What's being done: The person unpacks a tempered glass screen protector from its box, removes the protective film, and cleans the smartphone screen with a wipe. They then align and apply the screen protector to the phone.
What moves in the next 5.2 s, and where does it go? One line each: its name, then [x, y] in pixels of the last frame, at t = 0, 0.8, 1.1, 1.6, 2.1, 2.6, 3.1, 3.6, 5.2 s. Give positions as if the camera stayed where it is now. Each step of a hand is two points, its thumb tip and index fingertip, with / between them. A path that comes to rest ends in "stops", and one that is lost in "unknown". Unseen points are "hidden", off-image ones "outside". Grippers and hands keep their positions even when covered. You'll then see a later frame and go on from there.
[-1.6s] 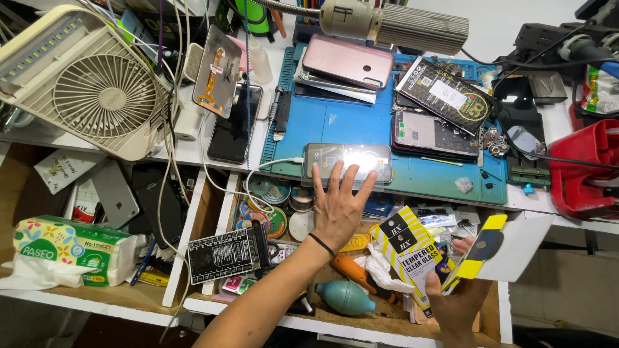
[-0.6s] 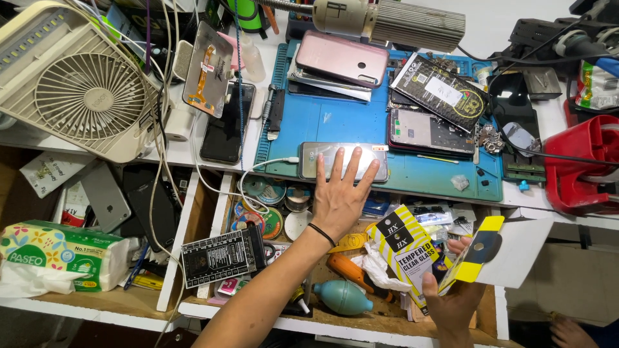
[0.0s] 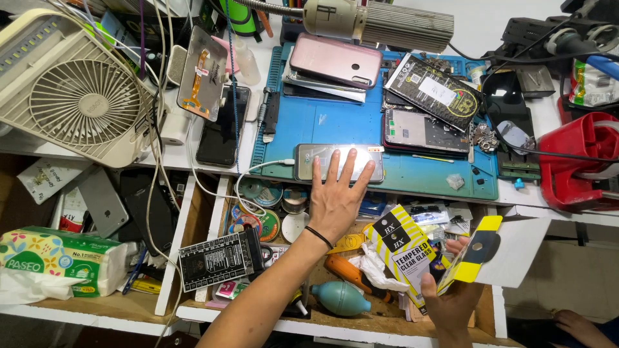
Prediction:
yellow tempered glass box: [472, 256] [471, 255] [468, 253] [422, 247] [382, 272] [389, 311] [380, 326] [382, 324] [374, 315]
clear glass protector with orange-marked tab: [341, 163] [341, 164] [341, 163] hidden hidden hidden [285, 189] [308, 203] hidden
plain white inner sleeve: [513, 252] [513, 252] [507, 247] [429, 206] [361, 211] [394, 247] [369, 278] [372, 278] [372, 288]
left hand: [363, 189]/[372, 162] [362, 188]/[373, 162] [363, 188]/[373, 163] [299, 231]/[317, 240] [353, 234]/[362, 253] [335, 254]/[354, 256] [257, 204]/[258, 190] [284, 225]/[290, 212] [358, 287]/[365, 276]
right hand: [427, 270]/[459, 243] [426, 271]/[456, 244] [426, 269]/[453, 245] [400, 265]/[442, 226] [380, 294]/[408, 243] [403, 248]/[393, 244] [371, 278]/[370, 277] [374, 281]/[382, 292] [405, 298]/[352, 292]

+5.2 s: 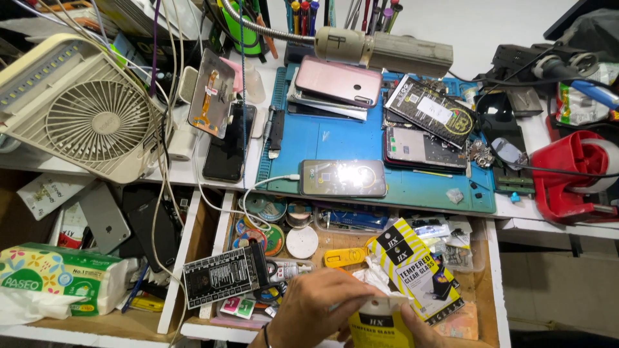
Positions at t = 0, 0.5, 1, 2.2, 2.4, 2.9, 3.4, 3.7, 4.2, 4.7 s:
yellow tempered glass box: [379, 326] [381, 308] [373, 320] [419, 272] [432, 266] [413, 259] stops
left hand: [366, 296]/[372, 285] [369, 274]/[375, 261] [359, 292]/[364, 252] [326, 262]/[332, 240] [317, 258]/[327, 235] [153, 38]/[143, 4] outside outside outside outside

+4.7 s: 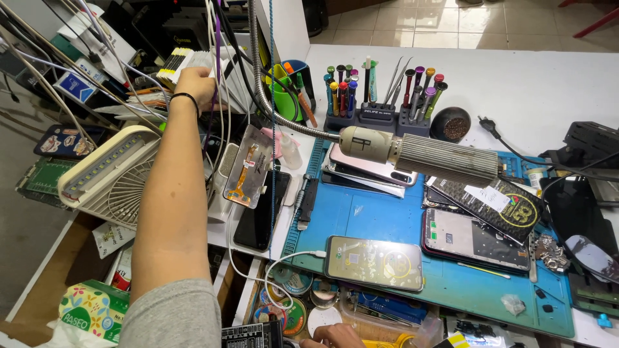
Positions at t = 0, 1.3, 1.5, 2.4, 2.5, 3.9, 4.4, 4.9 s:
rubber-banded bundle of white sleeves: [206, 63] [259, 335] outside outside outside outside stops
translucent white protector sleeve: hidden hidden hidden outside [339, 345] outside outside outside
clear glass protector with red tab: hidden hidden hidden outside [338, 339] outside outside outside
left hand: [219, 80]/[224, 80] [213, 268]/[239, 240] [340, 346]/[361, 319] outside/[344, 341] [319, 342]/[325, 320] outside/[352, 344] outside outside
right hand: [301, 339]/outside outside/[323, 321] outside outside outside outside outside/[403, 344] outside

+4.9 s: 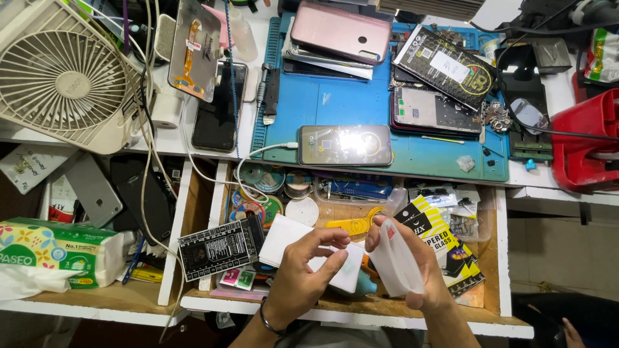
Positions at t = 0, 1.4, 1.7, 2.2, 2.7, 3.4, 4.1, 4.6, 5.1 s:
translucent white protector sleeve: [397, 259] [380, 284] [405, 282] [406, 282] [407, 281] [412, 277] [403, 252] [377, 281] [399, 223]
clear glass protector with red tab: [397, 254] [310, 173] [347, 155] [346, 145] stops
green and pink wipe packet: hidden hidden hidden [395, 313] [397, 311] [397, 307] [377, 282] [403, 255] [430, 228]
left hand: [346, 251]/[349, 238] [308, 178]/[319, 161] [329, 171]/[358, 149] [359, 171]/[366, 140] [367, 167]/[367, 137] [375, 175]/[377, 138] [377, 265]/[372, 262] [366, 277]/[361, 256] [347, 228]/[336, 240]
right hand: [419, 295]/[375, 219] [393, 250]/[344, 259] [418, 241]/[371, 259] [419, 239]/[371, 248] [419, 237]/[371, 242] [456, 246]/[380, 237] [442, 245]/[395, 217] [379, 282]/[362, 296] [433, 248]/[404, 234]

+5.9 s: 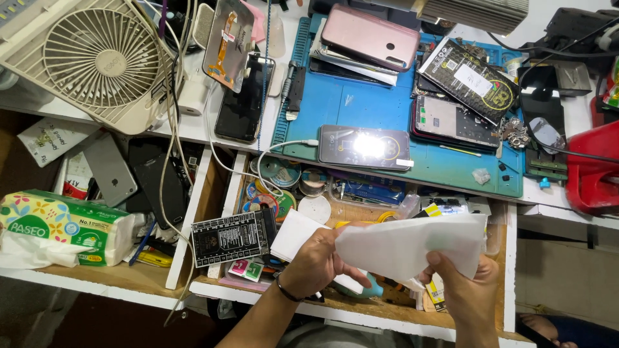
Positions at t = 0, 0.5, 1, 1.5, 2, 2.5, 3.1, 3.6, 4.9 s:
rubber-banded bundle of white sleeves: [300, 238] [300, 238] [300, 238] [300, 238] [300, 238] [300, 238] [300, 238] [300, 238] [355, 256]
translucent white protector sleeve: [411, 246] [410, 270] [405, 269] [399, 262] [469, 243] [401, 255] [363, 199] [484, 158] outside
left hand: [345, 241]/[378, 235] [375, 296]/[394, 258] [390, 287]/[392, 278] [382, 277]/[378, 254] [301, 131]/[271, 96] [369, 253]/[369, 247] [330, 217]/[334, 214] [343, 247]/[347, 228] [358, 269]/[351, 190]
right hand: [431, 252]/[431, 249] [443, 272]/[429, 272] [440, 266]/[427, 253] [437, 263]/[428, 252] [513, 256]/[513, 250] [449, 258]/[445, 243] [501, 270]/[465, 246] [484, 163]/[477, 176] [436, 280]/[416, 235]

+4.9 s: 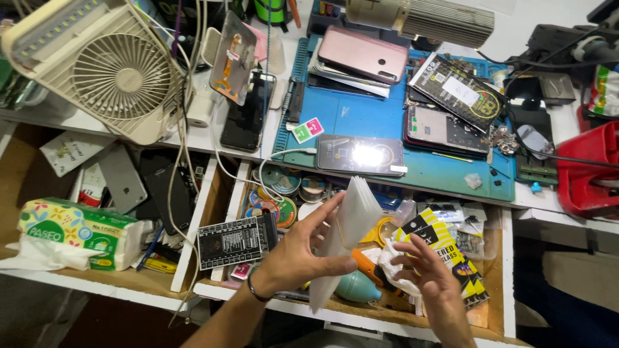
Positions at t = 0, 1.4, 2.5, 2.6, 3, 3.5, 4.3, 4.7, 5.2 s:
yellow tempered glass box: [445, 256] [445, 256] [445, 256] [445, 256] [445, 256] [445, 256] [439, 244] [478, 241] [444, 247]
rubber-banded bundle of white sleeves: [343, 242] [204, 184] outside outside outside hidden hidden hidden hidden
left hand: [353, 265]/[347, 194] [176, 205]/[175, 184] [87, 17]/[44, 1] outside outside outside [300, 225]/[307, 210] [328, 245]/[338, 232] [388, 311]/[398, 302]
right hand: [431, 279]/[412, 238] [330, 181]/[264, 188] [261, 244]/[247, 211] [264, 243]/[245, 217] [264, 241]/[248, 230] [272, 237]/[256, 230] [413, 275]/[442, 222] [451, 274]/[514, 221] [469, 299]/[451, 223]

